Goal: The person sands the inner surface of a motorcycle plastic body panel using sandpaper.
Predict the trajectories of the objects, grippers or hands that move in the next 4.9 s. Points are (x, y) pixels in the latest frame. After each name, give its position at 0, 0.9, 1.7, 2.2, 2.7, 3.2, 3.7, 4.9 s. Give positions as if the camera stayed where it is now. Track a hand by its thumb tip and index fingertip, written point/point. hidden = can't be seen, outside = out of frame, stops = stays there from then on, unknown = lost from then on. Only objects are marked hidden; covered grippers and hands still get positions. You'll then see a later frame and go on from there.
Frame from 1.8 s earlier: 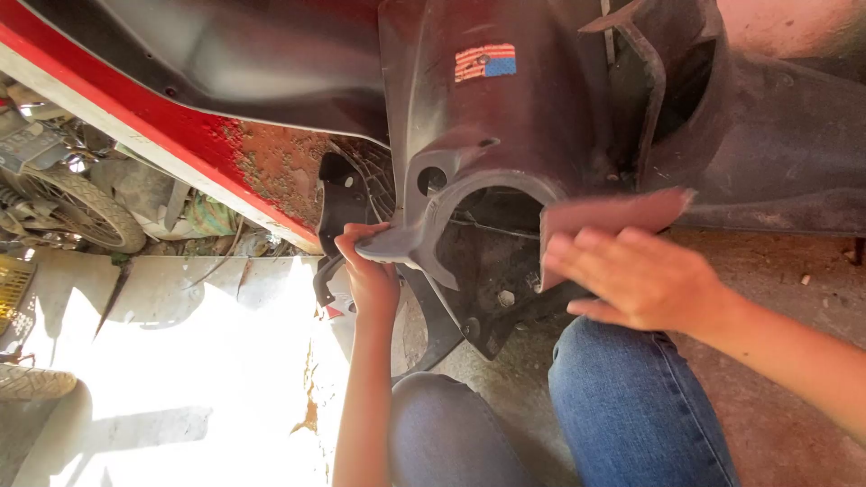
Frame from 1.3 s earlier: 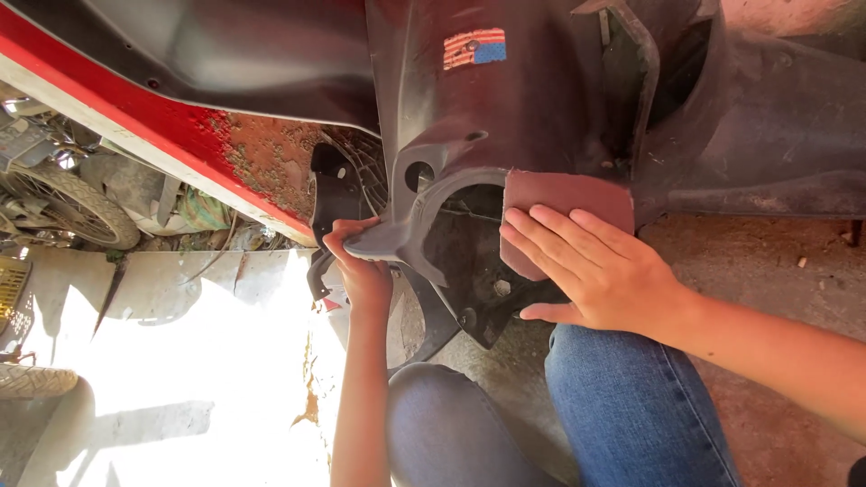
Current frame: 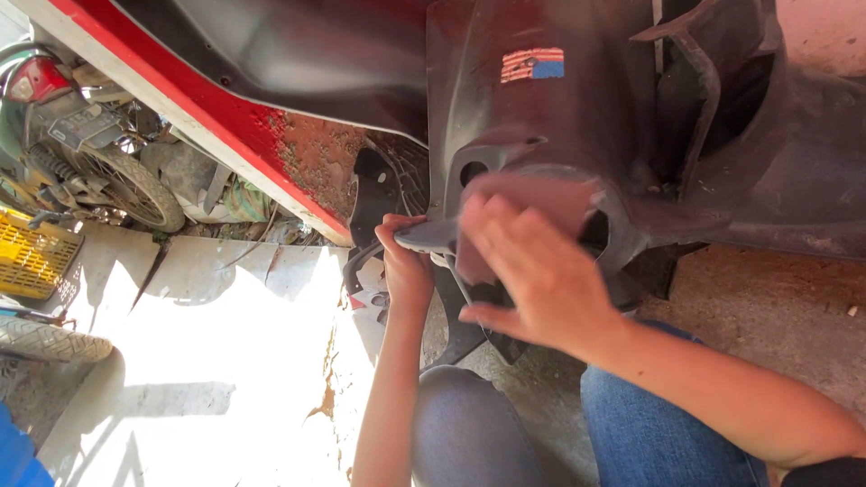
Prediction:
reddish-brown sandpaper: (525, 216) (491, 257) (472, 228) (459, 254) (455, 225) (457, 234) (476, 206) (603, 228)
right hand: (459, 314)/(471, 214) (458, 336)/(452, 259) (433, 299)/(435, 225) (429, 332)/(426, 250) (460, 272)/(444, 214) (481, 257)/(441, 225) (457, 261)/(483, 174) (572, 268)/(617, 198)

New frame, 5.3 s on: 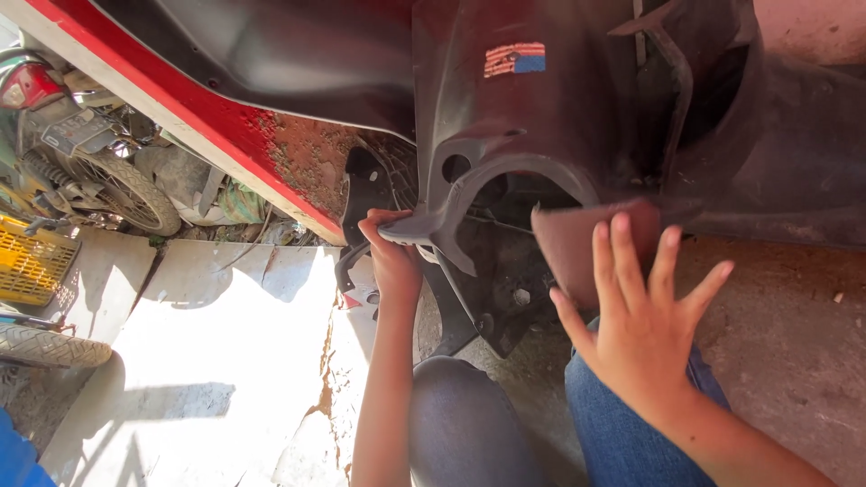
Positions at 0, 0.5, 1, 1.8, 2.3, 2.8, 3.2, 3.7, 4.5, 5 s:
reddish-brown sandpaper: (590, 248) (628, 242) (589, 256) (604, 238) (571, 239) (565, 208) (529, 190) (527, 184) (461, 226) (421, 225)
right hand: (557, 296)/(606, 228) (598, 279)/(673, 214) (552, 319)/(605, 248) (584, 280)/(637, 211) (545, 291)/(571, 223) (538, 255)/(592, 176) (491, 264)/(523, 180) (543, 220)/(517, 163) (461, 293)/(433, 219) (428, 275)/(398, 210)

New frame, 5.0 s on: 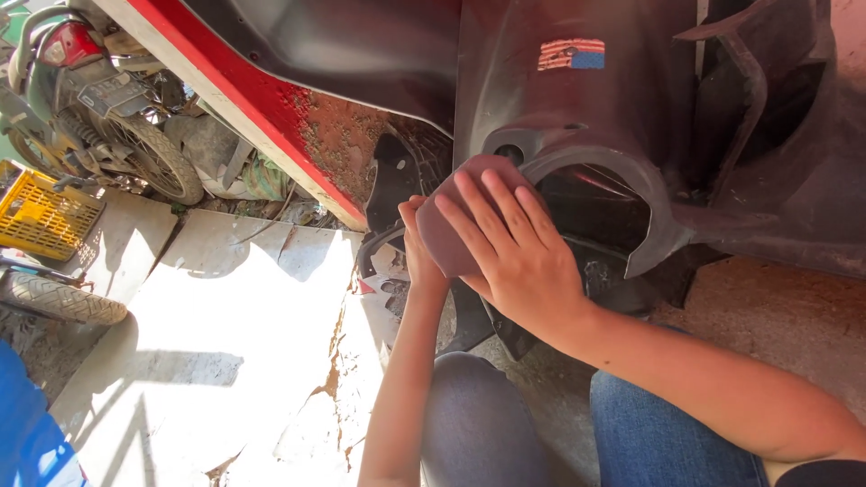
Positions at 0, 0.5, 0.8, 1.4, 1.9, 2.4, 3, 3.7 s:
reddish-brown sandpaper: (467, 214) (457, 222) (475, 233) (493, 261) (511, 260) (531, 305) (851, 229) (805, 184)
black plastic motorcycle panel with flag sticker: (568, 104) (570, 104) (571, 100) (575, 98) (577, 96) (578, 90) (588, 76) (591, 53)
left hand: (458, 214)/(428, 209) (417, 209)/(431, 211) (460, 212)/(446, 204) (451, 207)/(446, 198) (455, 206)/(449, 192) (456, 204)/(449, 191) (460, 194)/(452, 181) (450, 178)/(437, 168)
right hand: (466, 266)/(446, 196) (429, 275)/(413, 223) (462, 299)/(443, 242) (516, 281)/(473, 254) (524, 310)/(506, 246) (553, 317)/(517, 286) (854, 246)/outside (766, 180)/(756, 159)

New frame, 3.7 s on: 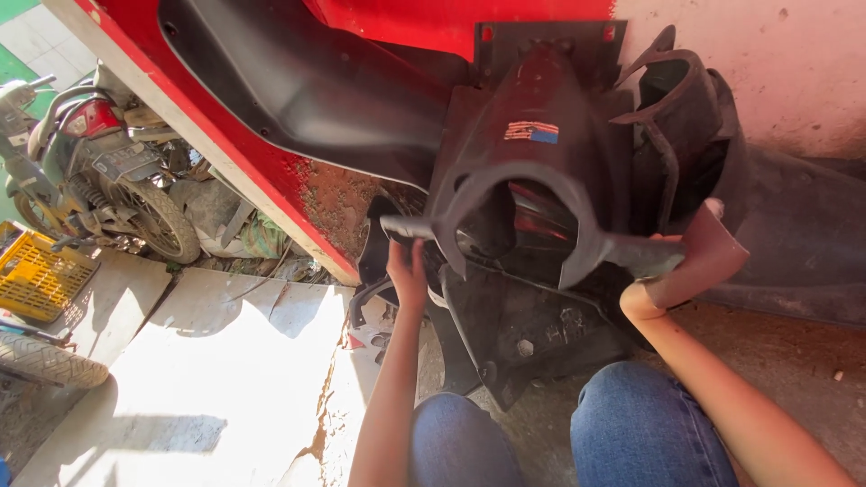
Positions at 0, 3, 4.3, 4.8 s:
reddish-brown sandpaper: (701, 257) hidden (574, 198) (581, 170)
black plastic motorcycle panel with flag sticker: (530, 152) (470, 162) (469, 214) (465, 194)
left hand: (420, 240)/(410, 232) (282, 178)/(249, 163) (341, 154)/(333, 142) (339, 147)/(326, 133)

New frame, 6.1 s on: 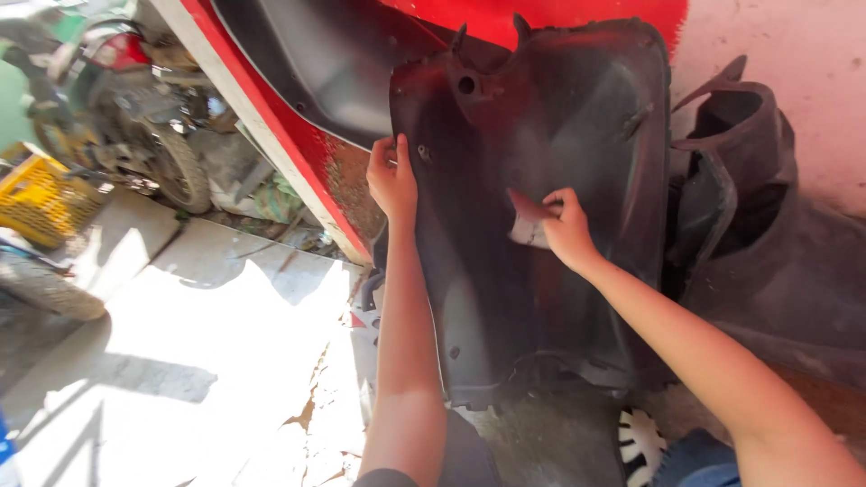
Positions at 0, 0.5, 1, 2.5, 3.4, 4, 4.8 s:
reddish-brown sandpaper: (530, 219) (521, 126) (454, 169) (479, 211) (506, 179) (477, 207) (470, 165)
black plastic motorcycle panel with flag sticker: (534, 210) (548, 219) (561, 214) (567, 225) (577, 231) (570, 229) (568, 228)
left hand: (400, 132)/(397, 138) (390, 148)/(391, 157) (396, 153)/(400, 157) (411, 161)/(412, 164) (412, 160)/(414, 169) (410, 162)/(411, 170) (405, 155)/(414, 161)
right hand: (550, 215)/(550, 193) (525, 157)/(533, 108) (446, 200)/(449, 153) (466, 233)/(467, 197) (474, 183)/(490, 146) (461, 210)/(472, 170) (465, 164)/(463, 133)

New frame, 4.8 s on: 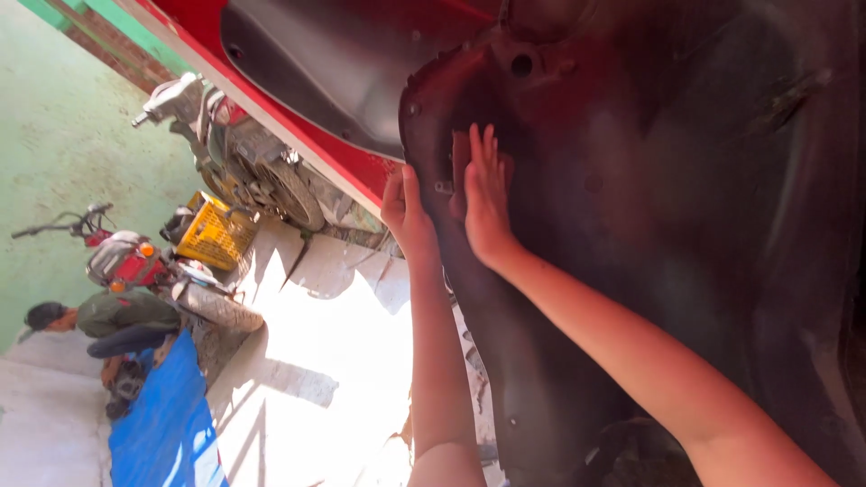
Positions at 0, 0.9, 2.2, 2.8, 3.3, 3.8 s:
reddish-brown sandpaper: (476, 173) (472, 167) (470, 178) (482, 194) (469, 218) (474, 216)
black plastic motorcycle panel with flag sticker: (620, 230) (606, 219) (601, 221) (607, 228) stops
right hand: (464, 177)/(467, 134) (454, 170)/(461, 124) (454, 181)/(454, 134) (459, 190)/(461, 147) (458, 206)/(465, 160) (462, 238)/(474, 190)

